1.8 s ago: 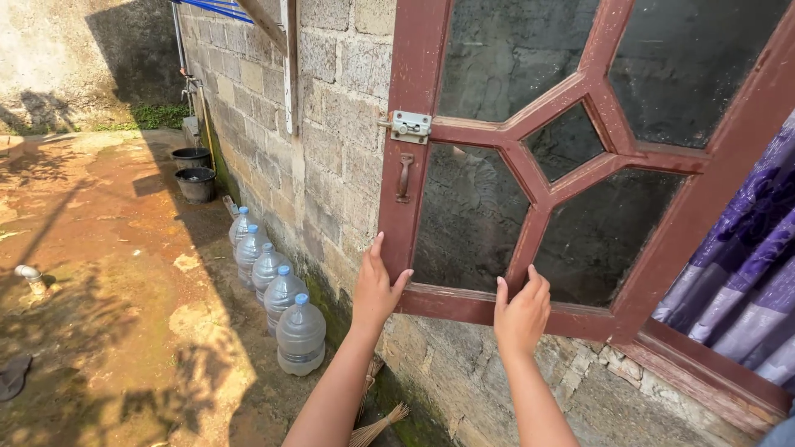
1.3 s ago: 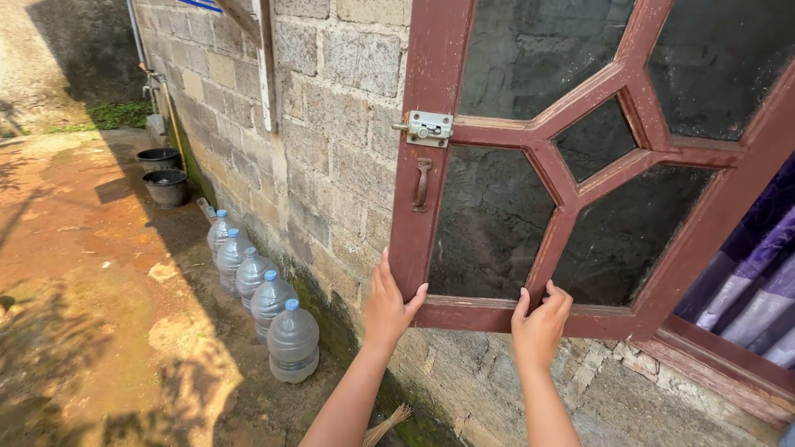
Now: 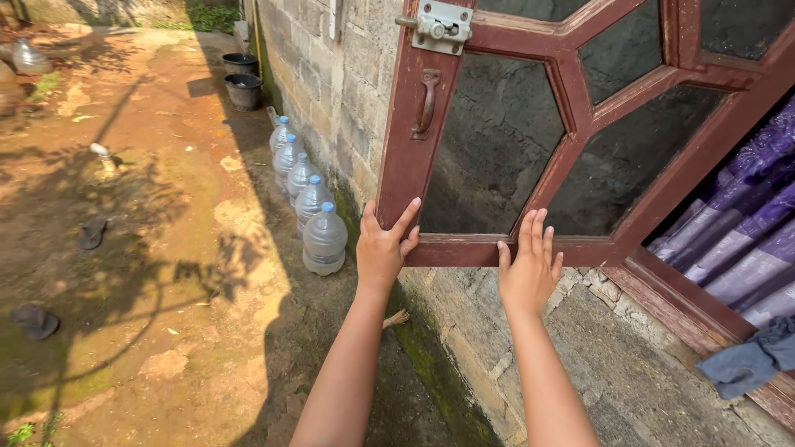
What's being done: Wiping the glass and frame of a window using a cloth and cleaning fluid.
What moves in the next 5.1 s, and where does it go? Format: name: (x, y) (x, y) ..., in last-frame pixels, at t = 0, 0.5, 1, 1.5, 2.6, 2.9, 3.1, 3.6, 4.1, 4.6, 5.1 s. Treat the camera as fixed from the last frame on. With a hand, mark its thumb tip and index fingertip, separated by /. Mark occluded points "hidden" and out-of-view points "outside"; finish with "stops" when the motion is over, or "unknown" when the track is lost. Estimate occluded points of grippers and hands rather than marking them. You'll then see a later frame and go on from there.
left hand: (416, 228)/(416, 200) (417, 231)/(416, 201) (410, 226)/(408, 197) (413, 224)/(412, 195) (411, 222)/(409, 192) (411, 220)/(408, 191) (411, 219)/(410, 191) (409, 216)/(403, 186) (435, 190)/(442, 155) (531, 130)/(555, 89) (584, 105)/(602, 60)
right hand: (500, 243)/(533, 209) (503, 249)/(530, 216) (500, 249)/(526, 222) (497, 249)/(524, 224) (507, 247)/(537, 220) (511, 237)/(543, 213) (512, 241)/(543, 217) (508, 241)/(533, 218) (538, 215)/(571, 194) (637, 121)/(684, 89) (657, 93)/(701, 56)

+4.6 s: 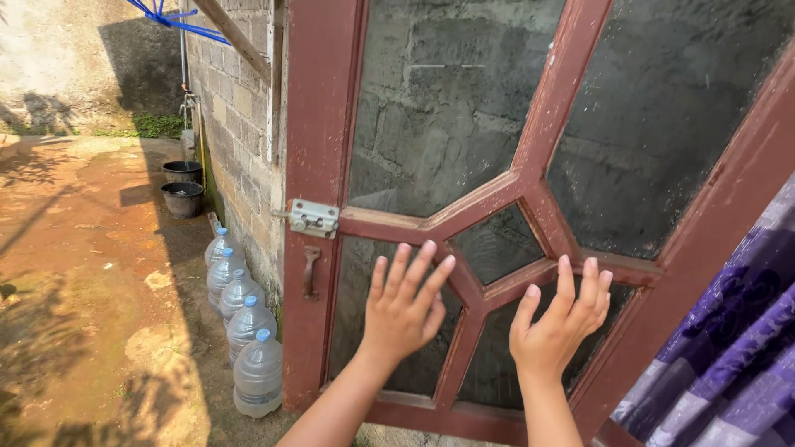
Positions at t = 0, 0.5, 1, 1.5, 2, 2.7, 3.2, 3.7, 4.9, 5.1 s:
left hand: (434, 293)/(448, 259) (483, 267)/(490, 231) (488, 272)/(494, 236) (487, 277)/(506, 243) (486, 278)/(509, 247) (554, 303)/(577, 269) (671, 354)/(707, 319) (789, 413)/outside outside outside
right hand: (532, 287)/(566, 261) (546, 259)/(577, 229) (544, 253)/(576, 221) (543, 253)/(575, 219) (528, 254)/(574, 220) (597, 289)/(651, 257) (731, 359)/outside outside outside outside

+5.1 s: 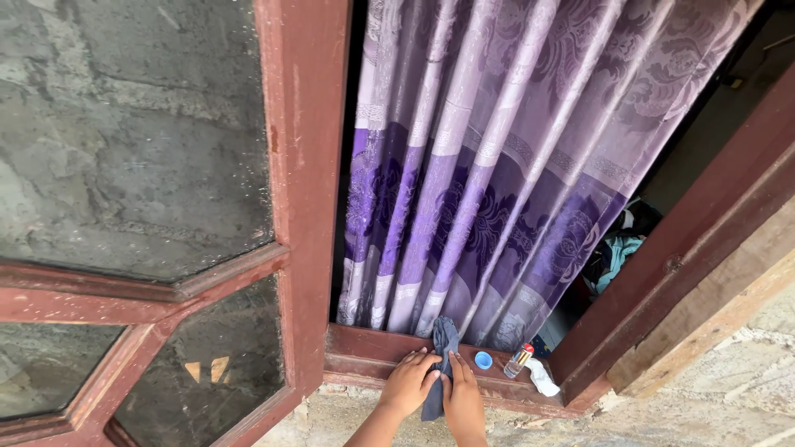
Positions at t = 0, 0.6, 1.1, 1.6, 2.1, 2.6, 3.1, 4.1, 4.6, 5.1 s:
small clear glass bottle: (513, 369) (513, 369) (513, 369) (530, 366) (526, 367) (529, 359) (478, 368) (253, 402) outside outside
silver bottle cap with red top: (524, 355) (524, 355) (524, 355) (537, 354) (532, 355) (532, 346) (480, 355) (243, 388) (163, 438) outside
left hand: (437, 371)/(438, 358) (451, 369)/(439, 353) (511, 371)/(525, 335) (543, 363)/(537, 338) (535, 367)/(531, 343) (534, 352)/(531, 333) (480, 366)/(477, 346) (233, 420)/(227, 377) outside outside
right hand: (443, 373)/(452, 350) (464, 370)/(469, 350) (532, 358)/(557, 339) (531, 363)/(542, 349) (531, 366)/(538, 351) (531, 354)/(544, 339) (474, 375)/(487, 348) (248, 406)/(255, 370) outside/(192, 403) outside/(170, 410)

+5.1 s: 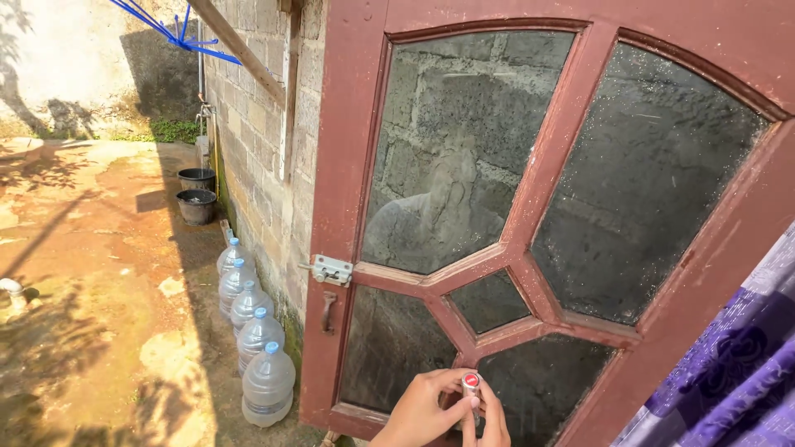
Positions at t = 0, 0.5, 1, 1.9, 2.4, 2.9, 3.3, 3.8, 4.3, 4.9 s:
small clear glass bottle: (472, 401) (453, 410) (421, 411) (445, 402) (450, 402) (446, 398) (451, 395) (449, 402) (460, 401) (457, 407)
silver bottle cap with red top: (471, 384) (444, 393) (410, 384) (426, 377) (425, 367) (420, 360) (406, 361) (409, 368) (423, 365) (412, 367)
left hand: (472, 403)/(476, 381) (449, 409)/(443, 390) (436, 383)/(421, 385) (440, 398)/(441, 366) (452, 369)/(430, 356) (436, 384)/(429, 378) (439, 382)/(420, 366) (436, 385)/(424, 378) (445, 384)/(435, 374) (444, 384)/(425, 377)
right hand: (464, 401)/(480, 378) (433, 419)/(472, 381) (404, 408)/(426, 394) (433, 406)/(442, 390) (432, 396)/(452, 384) (428, 396)/(445, 380) (438, 396)/(454, 381) (446, 405)/(449, 387) (449, 402)/(462, 386) (443, 408)/(458, 391)

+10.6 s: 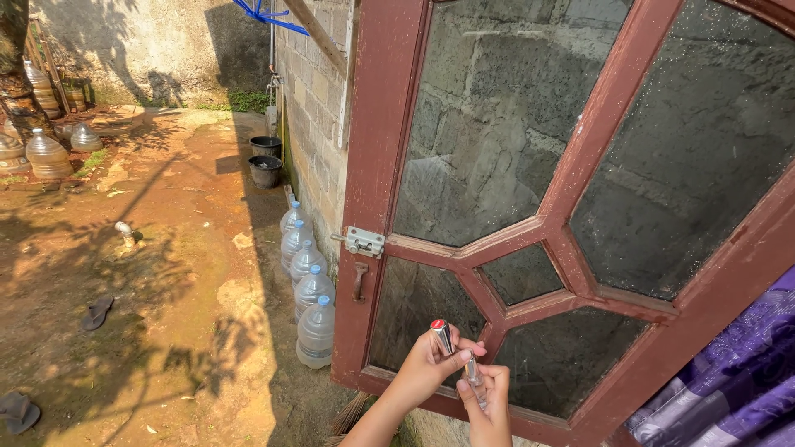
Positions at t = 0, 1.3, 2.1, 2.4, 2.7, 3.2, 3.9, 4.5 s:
small clear glass bottle: (476, 381) (473, 379) (473, 378) (480, 377) (482, 379) (504, 388) (496, 375) (462, 343)
silver bottle cap with red top: (442, 335) (437, 329) (436, 325) (435, 326) (438, 329) (461, 336) (457, 340) (414, 312)
left hand: (467, 351)/(457, 343) (461, 341)/(450, 337) (459, 340)/(451, 330) (465, 349)/(451, 333) (469, 352)/(452, 338) (492, 359)/(471, 348) (490, 361)/(473, 348) (450, 326)/(430, 317)
right hand: (460, 380)/(475, 371) (459, 378)/(474, 369) (459, 378)/(474, 369) (465, 375)/(480, 366) (467, 378)/(482, 368) (490, 384)/(501, 374) (488, 381)/(484, 367) (450, 356)/(469, 331)

